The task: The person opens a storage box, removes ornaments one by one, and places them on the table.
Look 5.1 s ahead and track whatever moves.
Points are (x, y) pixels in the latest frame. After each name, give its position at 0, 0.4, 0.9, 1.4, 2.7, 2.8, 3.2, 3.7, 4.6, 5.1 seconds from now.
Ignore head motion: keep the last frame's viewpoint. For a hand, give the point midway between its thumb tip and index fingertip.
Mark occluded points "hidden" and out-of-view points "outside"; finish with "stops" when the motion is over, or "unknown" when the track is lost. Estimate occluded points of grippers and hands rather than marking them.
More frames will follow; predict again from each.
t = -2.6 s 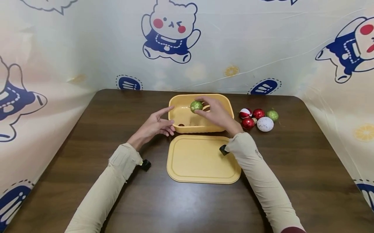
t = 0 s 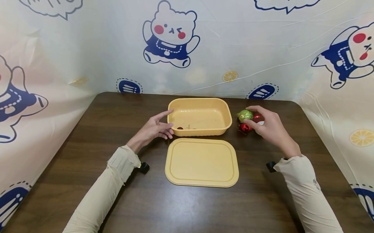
green glitter ball ornament: (245, 116) (260, 116) (276, 116) (283, 121) (276, 130) stops
right hand: (240, 115) (254, 115) (270, 115) (276, 120) (270, 128) (270, 128) (273, 124) (265, 117) (222, 114) (204, 117)

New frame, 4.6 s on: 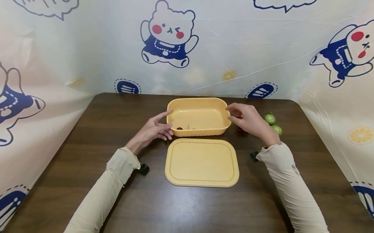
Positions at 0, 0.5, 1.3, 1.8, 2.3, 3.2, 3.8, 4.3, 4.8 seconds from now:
small gold ball ornament: (189, 128) (189, 128) (189, 128) hidden hidden (191, 122) (197, 116) (200, 114) (208, 117)
right hand: (222, 114) (204, 117) (181, 123) (182, 128) (182, 129) (184, 120) (191, 114) (193, 113) (202, 115)

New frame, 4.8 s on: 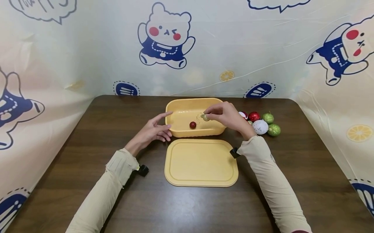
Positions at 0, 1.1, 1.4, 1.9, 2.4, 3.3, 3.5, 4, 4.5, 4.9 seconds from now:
small gold ball ornament: (206, 117) (234, 116) (243, 113) (252, 117) (251, 119) stops
right hand: (200, 115) (228, 113) (236, 111) (245, 115) (244, 117) (241, 116) (240, 115) (232, 115) (217, 113) (206, 114)

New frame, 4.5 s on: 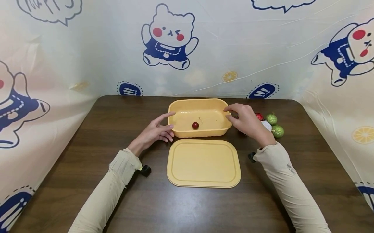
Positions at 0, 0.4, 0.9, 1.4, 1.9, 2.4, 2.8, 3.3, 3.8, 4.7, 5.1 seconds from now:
small dark red ball ornament: (195, 126) (195, 126) (195, 126) (195, 126) (195, 126) (196, 127) (196, 124) (198, 120) (202, 114) (212, 113) (223, 113)
right hand: (220, 114) (209, 115) (196, 117) (188, 121) (187, 126) (188, 127) (189, 123) (191, 119) (195, 113) (205, 113) (217, 113)

